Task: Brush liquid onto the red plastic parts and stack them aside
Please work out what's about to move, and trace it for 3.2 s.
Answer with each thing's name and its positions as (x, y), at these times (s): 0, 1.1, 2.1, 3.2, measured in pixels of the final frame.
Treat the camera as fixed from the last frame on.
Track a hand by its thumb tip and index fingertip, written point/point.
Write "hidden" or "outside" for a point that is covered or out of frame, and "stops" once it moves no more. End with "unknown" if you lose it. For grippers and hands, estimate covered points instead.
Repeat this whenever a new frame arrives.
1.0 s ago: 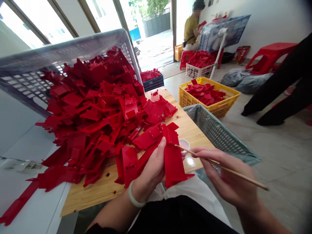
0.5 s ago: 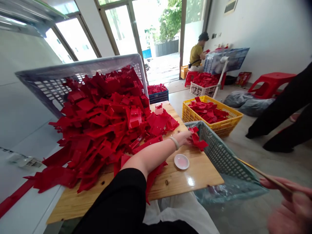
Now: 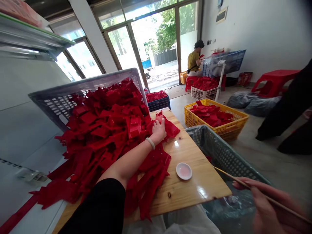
thin wooden brush: (263, 195) (196, 168) (202, 173) (204, 175)
red plastic part: (157, 129) (133, 153) (155, 173) (153, 173)
left hand: (168, 132)/(165, 118) (136, 150)/(142, 143) (150, 157)/(169, 171) (151, 158)/(165, 167)
right hand: (250, 187)/(248, 182) (190, 165)/(194, 169) (196, 170)/(190, 169) (193, 172)/(187, 170)

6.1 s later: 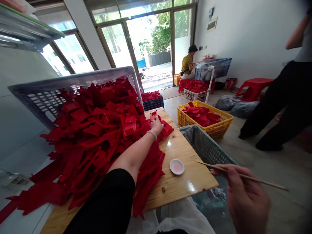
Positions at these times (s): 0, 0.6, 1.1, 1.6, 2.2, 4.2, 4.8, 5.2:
thin wooden brush: (241, 175) (203, 168) (200, 167) (198, 165) (190, 162) (201, 158) (188, 164) (188, 164)
red plastic part: hidden (163, 129) (162, 128) (161, 119) (137, 146) (151, 160) (151, 169) (150, 168)
left hand: (165, 122)/(161, 119) (168, 124)/(164, 122) (172, 127)/(167, 124) (168, 113)/(166, 114) (129, 140)/(143, 135) (154, 152)/(166, 152) (145, 160)/(163, 167) (145, 160)/(162, 171)
right hand: (228, 169)/(224, 167) (198, 165)/(196, 166) (195, 165)/(193, 167) (192, 162)/(192, 164) (184, 161)/(185, 163) (196, 153)/(194, 158) (185, 161)/(179, 162) (185, 163)/(179, 163)

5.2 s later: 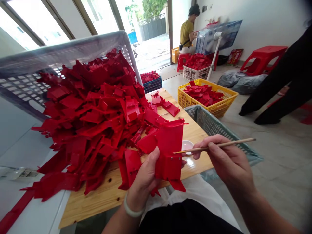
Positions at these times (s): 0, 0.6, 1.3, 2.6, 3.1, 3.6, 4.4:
thin wooden brush: (214, 146) (221, 147) (215, 149) outside (302, 151) (293, 145) (203, 143)
red plastic part: (170, 153) (166, 152) (166, 152) (238, 135) hidden hidden hidden
red plastic part: (171, 109) (171, 109) (171, 109) (171, 109) (174, 108) (167, 120) (155, 145)
left hand: (160, 145)/(178, 154) (166, 148)/(170, 142) (166, 148)/(170, 141) (209, 112)/(206, 113) (188, 96)/(185, 97) unknown
right hand: (211, 144)/(202, 145) (209, 146)/(201, 146) (199, 148)/(193, 148) outside/(303, 146) (294, 144)/(275, 144) (286, 138)/(271, 138) (200, 142)/(199, 144)

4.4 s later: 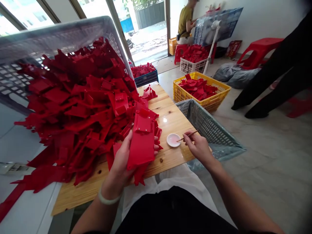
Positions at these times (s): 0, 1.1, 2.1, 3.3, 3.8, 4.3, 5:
thin wooden brush: (187, 136) (196, 145) (190, 148) (182, 159) (258, 149) (213, 143) (185, 139)
red plastic part: (142, 139) (154, 151) (157, 153) (156, 150) (182, 121) hidden hidden
left hand: (133, 130)/(151, 129) (141, 137)/(161, 141) (142, 140)/(164, 146) (145, 137)/(163, 143) (184, 114)/(188, 115) (174, 118)/(173, 120) (138, 152)/(144, 146)
right hand: (183, 135)/(184, 137) (187, 143)/(181, 139) (180, 145)/(175, 141) (172, 157)/(163, 151) (255, 147)/(258, 141) unknown

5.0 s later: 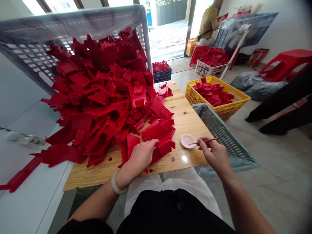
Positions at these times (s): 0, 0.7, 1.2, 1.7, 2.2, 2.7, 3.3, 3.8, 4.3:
thin wooden brush: (203, 141) (225, 141) (211, 148) (204, 149) (204, 151) (201, 156) (202, 158) hidden hidden
red plastic part: (149, 153) (156, 139) (164, 148) (164, 149) (164, 151) (165, 151) (167, 149) (204, 137) hidden
left hand: (153, 146)/(158, 141) (149, 132)/(161, 131) (155, 136)/(175, 140) (156, 136)/(174, 140) (155, 138)/(172, 139) (156, 139)/(169, 139) (160, 136)/(173, 138) (200, 129)/(211, 133) (198, 120)/(199, 119)
right hand: (197, 139)/(197, 142) (214, 136)/(211, 136) (198, 146)/(195, 142) (189, 148)/(185, 141) (189, 149)/(186, 144) (183, 155)/(180, 145) (188, 155)/(183, 148) unknown

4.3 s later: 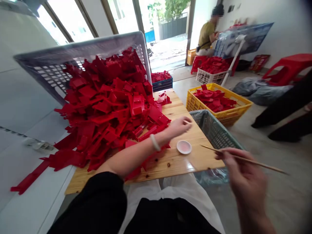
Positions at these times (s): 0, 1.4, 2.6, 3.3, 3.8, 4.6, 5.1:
thin wooden brush: hidden (199, 148) hidden (183, 155) (187, 159) (183, 165) hidden
red plastic part: hidden (163, 156) (150, 161) (155, 164) (157, 164) (158, 161) (198, 127)
left hand: (191, 126)/(192, 125) (168, 160)/(162, 154) (142, 144)/(158, 149) (147, 147)/(163, 150) (146, 147)/(164, 152) (149, 144)/(160, 145) (200, 122)/(206, 122)

